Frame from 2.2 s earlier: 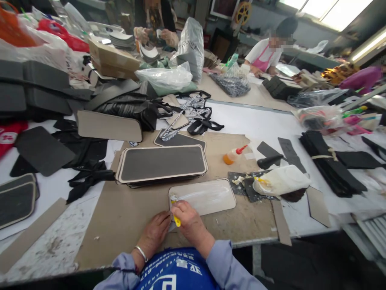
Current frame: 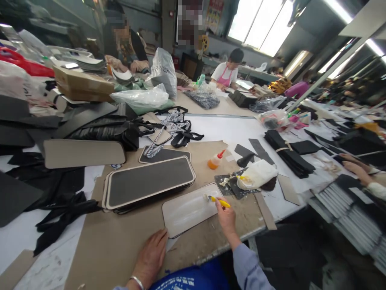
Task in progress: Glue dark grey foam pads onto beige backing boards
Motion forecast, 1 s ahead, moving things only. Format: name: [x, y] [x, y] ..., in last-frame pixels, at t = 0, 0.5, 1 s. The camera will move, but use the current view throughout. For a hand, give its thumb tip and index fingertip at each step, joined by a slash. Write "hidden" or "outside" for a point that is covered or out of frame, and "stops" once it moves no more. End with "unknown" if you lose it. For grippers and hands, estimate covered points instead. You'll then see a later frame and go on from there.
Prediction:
yellow-handled glue brush: [220, 201] [227, 190] [235, 184]
right hand: [217, 200]/[216, 198] [226, 188]/[223, 189] [227, 185]/[222, 188]

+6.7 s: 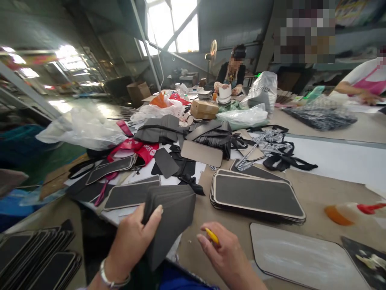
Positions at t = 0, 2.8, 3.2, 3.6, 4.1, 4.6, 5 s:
yellow-handled glue brush: [210, 234] hidden outside outside outside [357, 272] [353, 271]
dark grey foam pad: hidden hidden outside outside outside [302, 259] [300, 258]
stack of dark grey foam pads: [169, 217] [208, 220] stops

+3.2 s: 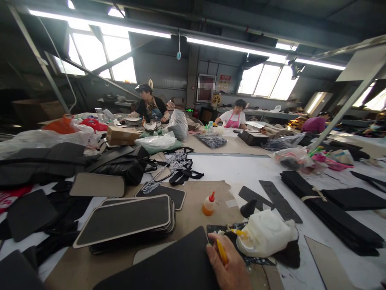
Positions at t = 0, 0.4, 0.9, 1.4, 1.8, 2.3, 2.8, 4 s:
yellow-handled glue brush: [221, 251] [238, 266] outside [207, 250] stops
dark grey foam pad: [166, 266] [179, 283] outside [171, 264] stops
right hand: [208, 250]/[205, 242] [224, 263]/[230, 278] outside [205, 250]/[208, 255] [206, 250]/[209, 255] [208, 253]/[210, 258] stops

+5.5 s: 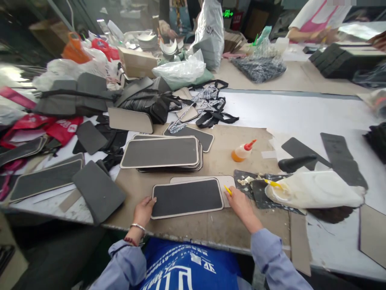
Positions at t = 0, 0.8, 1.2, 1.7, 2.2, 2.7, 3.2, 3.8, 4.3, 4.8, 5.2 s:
yellow-handled glue brush: [229, 192] [212, 198] [208, 201] [214, 203] [222, 204] [236, 194] [241, 202] [280, 234] [314, 213] [288, 195] [278, 205]
beige backing board: [187, 198] [159, 199] [149, 198] [147, 195] [146, 195] [137, 197] stops
dark grey foam pad: [187, 198] [165, 198] [155, 196] [152, 194] [150, 195] [137, 197] stops
beige backing board: [222, 185] [208, 192] [203, 193] [201, 194] [202, 193] [196, 192] [199, 193] [216, 215] stops
left hand: [157, 198]/[156, 201] [127, 202]/[128, 204] [114, 200]/[117, 201] [107, 199]/[112, 200] [93, 199]/[95, 202] [170, 209]/[177, 200] [170, 206]/[176, 197] [174, 211]/[180, 199] [183, 218]/[189, 208] stops
right hand: [226, 193]/[228, 195] [209, 199]/[212, 201] [205, 202]/[207, 203] [209, 203]/[213, 208] [216, 201]/[219, 207] [230, 191]/[229, 196] [231, 203]/[232, 207] [275, 231]/[274, 233] [313, 204]/[305, 208] [287, 195]/[284, 194] [284, 209]/[273, 205]

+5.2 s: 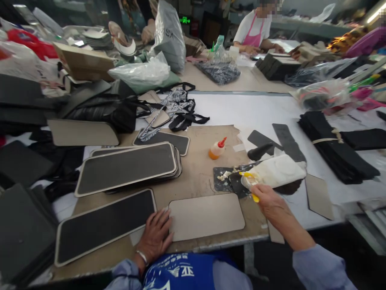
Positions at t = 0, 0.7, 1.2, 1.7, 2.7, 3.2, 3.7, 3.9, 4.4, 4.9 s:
yellow-handled glue brush: [253, 193] [296, 216] [190, 221] [192, 216] [237, 223] [225, 230] [209, 245] [232, 251] [243, 240] [217, 252]
left hand: [170, 231]/[173, 219] [170, 234]/[172, 221] [165, 239]/[169, 229] stops
right hand: [258, 195]/[249, 193] [290, 211]/[294, 213] [189, 218]/[191, 215] [192, 212]/[194, 211] [232, 223]/[230, 218] [217, 231]/[216, 223] [207, 246]/[206, 240] [226, 250]/[226, 242] [235, 240]/[234, 232] [212, 255]/[209, 245]

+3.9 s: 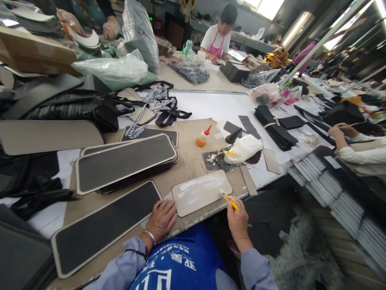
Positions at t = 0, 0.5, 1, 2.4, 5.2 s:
yellow-handled glue brush: [230, 201] [236, 192] [221, 205] [238, 193] hidden
right hand: [226, 202]/[225, 198] [231, 194]/[229, 190] [218, 207]/[215, 202] [237, 193]/[235, 191] unknown

